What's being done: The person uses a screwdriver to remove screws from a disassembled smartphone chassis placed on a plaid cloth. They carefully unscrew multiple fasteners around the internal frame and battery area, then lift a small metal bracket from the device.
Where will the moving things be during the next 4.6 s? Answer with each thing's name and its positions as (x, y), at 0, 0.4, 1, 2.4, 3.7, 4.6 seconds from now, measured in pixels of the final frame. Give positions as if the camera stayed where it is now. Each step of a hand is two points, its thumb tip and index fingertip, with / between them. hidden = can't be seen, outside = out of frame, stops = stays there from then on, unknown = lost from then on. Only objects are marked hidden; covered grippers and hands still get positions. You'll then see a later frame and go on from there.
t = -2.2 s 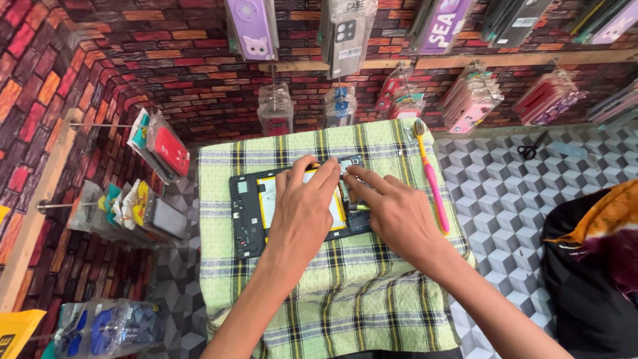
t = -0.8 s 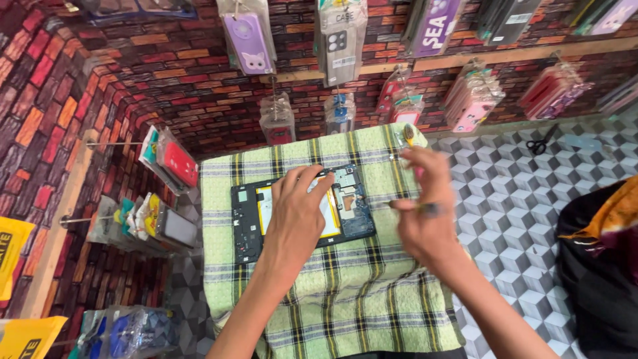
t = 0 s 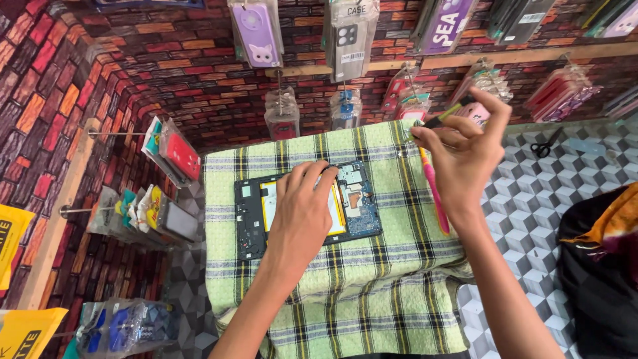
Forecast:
black and green precision screwdriver: (442, 118) (423, 111) (385, 133) (326, 163) (362, 118) (357, 124)
right hand: (422, 128)/(471, 95) (411, 127)/(402, 110) (386, 139)/(390, 140) (339, 159)/(341, 161) (348, 133)/(379, 86) (342, 138)/(374, 89)

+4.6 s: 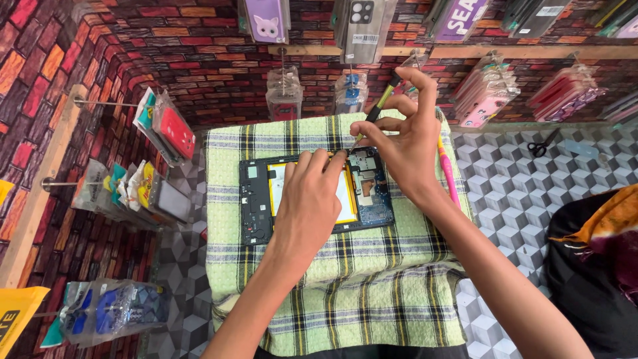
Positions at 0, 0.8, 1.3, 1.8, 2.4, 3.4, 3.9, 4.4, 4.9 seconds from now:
right hand: (359, 124)/(400, 72) (358, 124)/(398, 74) (357, 134)/(387, 84) (362, 129)/(400, 87) (362, 128)/(396, 86) (361, 136)/(391, 89) (363, 135)/(393, 87) (364, 134)/(398, 86) (365, 135)/(401, 86)

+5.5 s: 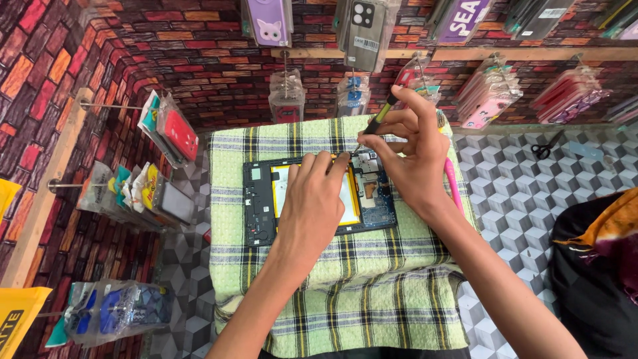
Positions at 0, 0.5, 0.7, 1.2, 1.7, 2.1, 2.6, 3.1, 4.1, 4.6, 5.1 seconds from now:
black and green precision screwdriver: (377, 120) (372, 126) (372, 126) (367, 124) (373, 123) (377, 124) (379, 122) (390, 117) (410, 112) stops
left hand: (330, 189)/(343, 153) (331, 190)/(343, 153) (330, 190)/(343, 154) (330, 190)/(343, 156) (334, 193)/(353, 162) (332, 191)/(351, 160) (329, 188)/(343, 160) (338, 168)/(347, 151) (353, 149)/(353, 146) stops
right hand: (366, 137)/(398, 89) (364, 140)/(391, 96) (363, 140)/(390, 97) (367, 142)/(382, 92) (365, 140)/(387, 96) (369, 136)/(398, 94) (370, 136)/(399, 94) (377, 129)/(419, 88) (395, 122)/(446, 89) stops

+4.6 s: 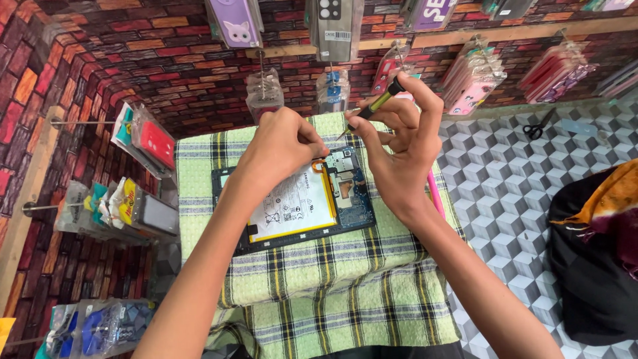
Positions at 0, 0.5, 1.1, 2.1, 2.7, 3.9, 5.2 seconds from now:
black and green precision screwdriver: (370, 109) (369, 109) (370, 109) (371, 109) (370, 109) (354, 120) (357, 121)
left hand: (319, 148)/(322, 147) (320, 148)/(321, 145) (308, 160)/(325, 151) (318, 150)/(318, 143) (323, 152)/(318, 147) (308, 148)/(321, 136) (312, 155)/(324, 149)
right hand: (357, 119)/(402, 82) (356, 119)/(401, 82) (356, 119)/(402, 81) (357, 119)/(404, 81) (354, 120)/(402, 80) (343, 132)/(378, 93) (346, 132)/(382, 90)

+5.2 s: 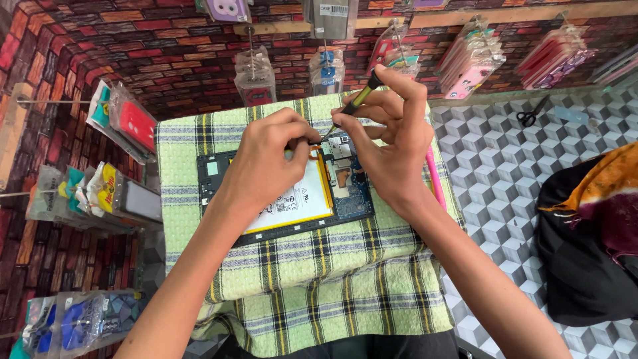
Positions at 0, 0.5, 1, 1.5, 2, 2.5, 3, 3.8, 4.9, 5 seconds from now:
right hand: (342, 115)/(382, 69) (340, 116)/(377, 69) (339, 120)/(370, 69) (336, 121)/(367, 70) (337, 120)/(374, 70) (337, 120)/(371, 71) (335, 120)/(370, 72) (335, 119)/(367, 69) (342, 113)/(380, 69) (346, 110)/(387, 67)

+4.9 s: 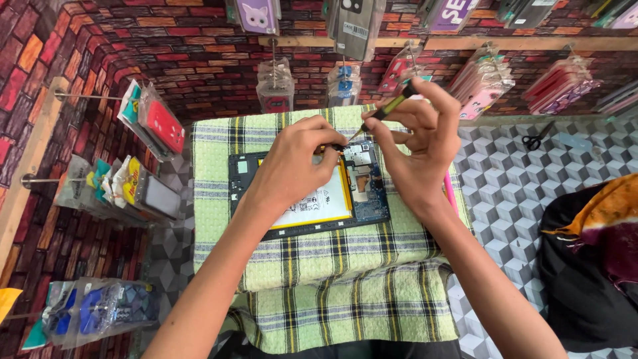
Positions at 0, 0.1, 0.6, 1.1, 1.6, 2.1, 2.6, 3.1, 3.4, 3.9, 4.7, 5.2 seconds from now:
opened black tablet chassis with white battery: (308, 189) (308, 189) (308, 189) (308, 189) (308, 189) (308, 189) (306, 196) (308, 194) (308, 186) (306, 179) (325, 158) (326, 157)
black and green precision screwdriver: (383, 111) (385, 110) (390, 109) (392, 109) (396, 106) (363, 127) (355, 123) (350, 129) (396, 112) (406, 139) (405, 167) (409, 174)
left hand: (332, 148)/(343, 144) (334, 149)/(344, 145) (343, 152)/(347, 146) (339, 140)/(337, 138) (339, 132)/(340, 129) (330, 126)/(331, 125) (328, 229)/(306, 139) (320, 250)/(318, 145) (297, 238)/(342, 140) (294, 205)/(356, 154) (301, 181)/(357, 143) (359, 175)/(360, 166)
right hand: (371, 123)/(413, 85) (376, 121)/(420, 83) (378, 120)/(425, 85) (380, 118)/(430, 84) (383, 118)/(410, 76) (353, 143)/(351, 136) (343, 141)/(339, 135) (341, 142)/(344, 136) (374, 121)/(384, 122) (389, 151)/(377, 146) (383, 179)/(375, 171) (377, 172)/(372, 153)

